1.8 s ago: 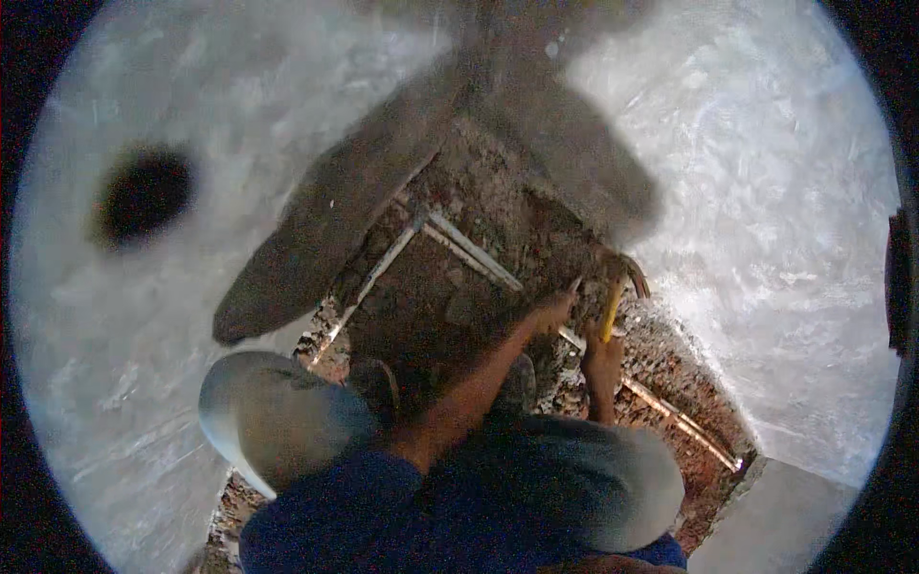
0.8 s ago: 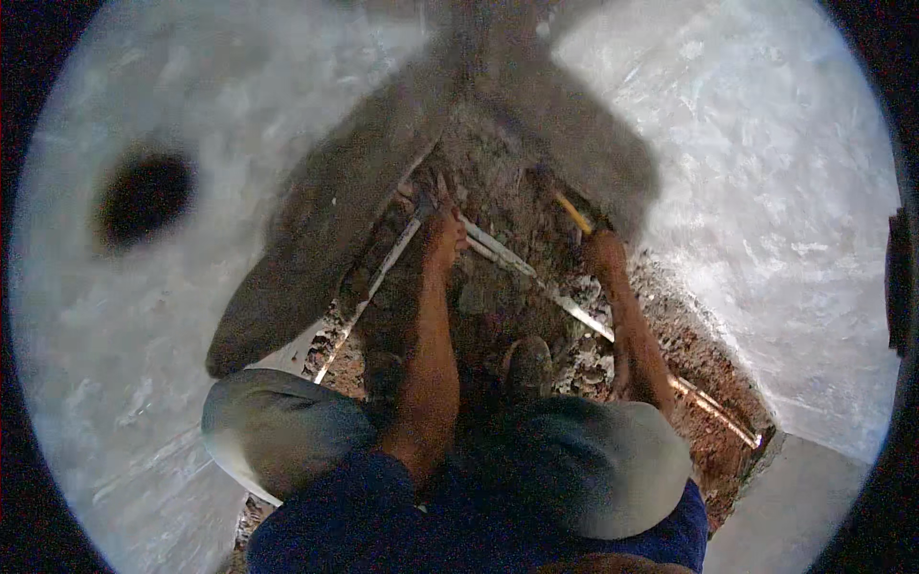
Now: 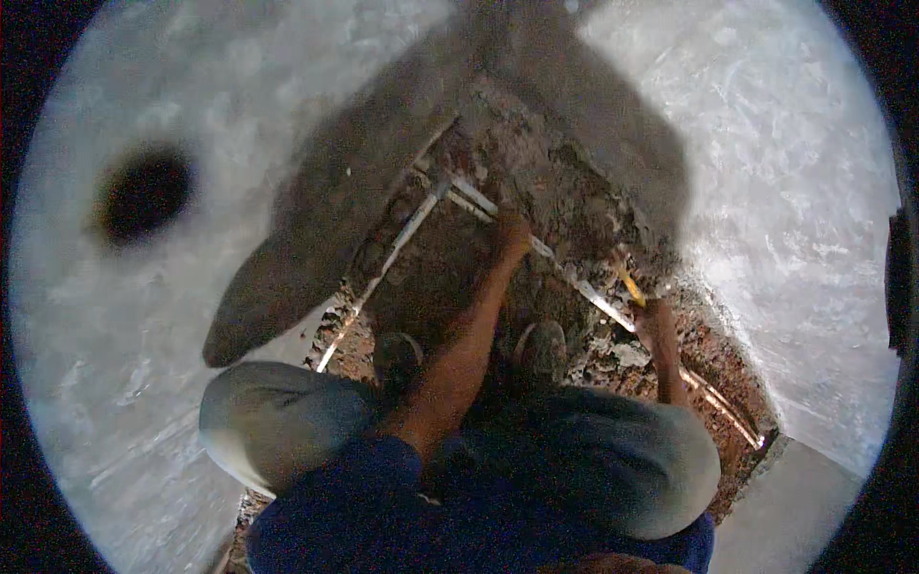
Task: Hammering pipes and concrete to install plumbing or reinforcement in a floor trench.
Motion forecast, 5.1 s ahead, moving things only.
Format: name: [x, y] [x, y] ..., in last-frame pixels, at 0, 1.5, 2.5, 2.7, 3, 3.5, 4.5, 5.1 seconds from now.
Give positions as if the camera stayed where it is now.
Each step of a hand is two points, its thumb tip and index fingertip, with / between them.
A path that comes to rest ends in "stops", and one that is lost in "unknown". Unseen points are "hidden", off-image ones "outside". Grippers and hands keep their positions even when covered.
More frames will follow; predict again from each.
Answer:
yellow-handled claw hammer: [630, 284] [676, 286] [749, 279] [596, 166] [746, 274] [612, 165] [654, 261] [656, 234]
small metal chisel: [511, 210] [532, 207] [538, 129] [555, 136] [549, 124] [546, 116] [572, 213] [544, 150]
left hand: [524, 228]/[525, 238] [551, 219]/[545, 215] [531, 118]/[529, 120] [536, 112]/[542, 107] [532, 125]/[536, 119] [520, 111]/[527, 104] [558, 198]/[577, 209] [541, 141]/[548, 136]
right hand: [631, 305]/[641, 316] [670, 333]/[664, 349] [643, 210]/[651, 225] [607, 202]/[610, 205] [618, 195]/[640, 209] [602, 195]/[614, 204] [629, 283]/[634, 304] [617, 229]/[623, 239]

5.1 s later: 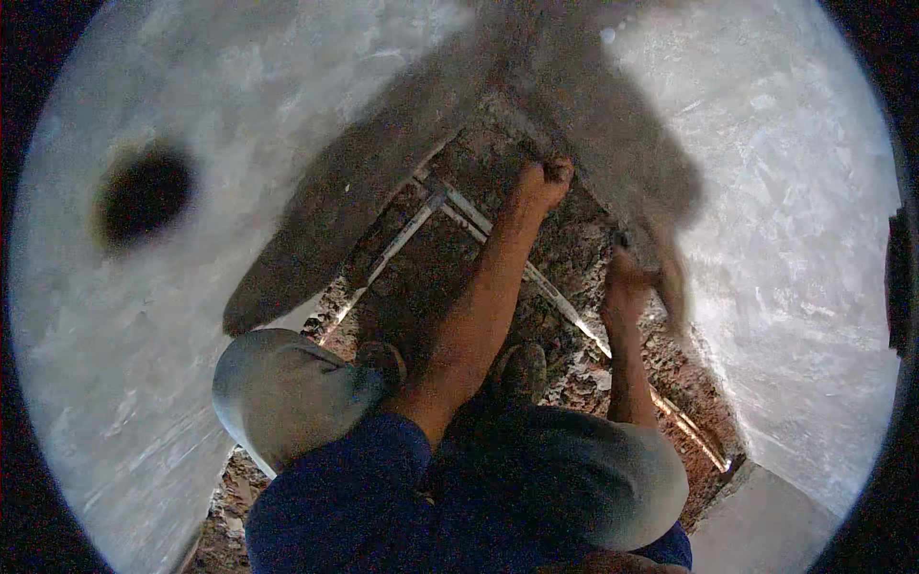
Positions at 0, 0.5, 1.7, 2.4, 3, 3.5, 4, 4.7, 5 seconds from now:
yellow-handled claw hammer: [653, 274] [640, 306] [748, 286] [609, 182] [630, 247] [608, 269] [651, 305] [615, 214] [660, 286]
small metal chisel: [550, 169] [569, 286] [521, 125] [505, 145] [549, 262] [515, 175] [527, 149] [519, 140] [581, 263]
left hand: [547, 160]/[556, 155] [551, 259]/[567, 267] [506, 129]/[516, 119] [480, 131]/[498, 117] [531, 207]/[549, 213] [520, 158]/[520, 169] [531, 133]/[532, 133] [531, 101]/[544, 95] [552, 210]/[572, 214]
right hand: [617, 265]/[620, 274] [619, 331]/[621, 347] [654, 212]/[643, 219] [583, 219]/[591, 220] [609, 278]/[614, 292] [596, 280]/[604, 295] [589, 265]/[598, 261] [605, 241]/[601, 255] [609, 288]/[616, 306]

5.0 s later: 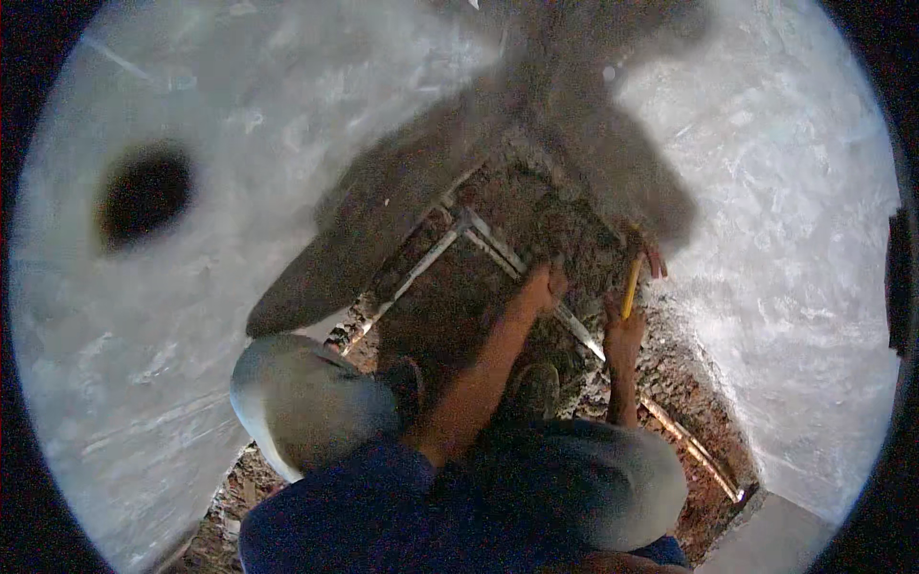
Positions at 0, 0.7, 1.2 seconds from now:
yellow-handled claw hammer: [633, 280] [631, 267] [596, 226]
small metal chisel: [553, 268] [497, 166] [488, 153]
left hand: [518, 219]/[538, 221] [481, 155]/[482, 155] [470, 146]/[485, 139]
right hand: [581, 289]/[591, 306] [581, 266]/[578, 284] [551, 225]/[554, 221]

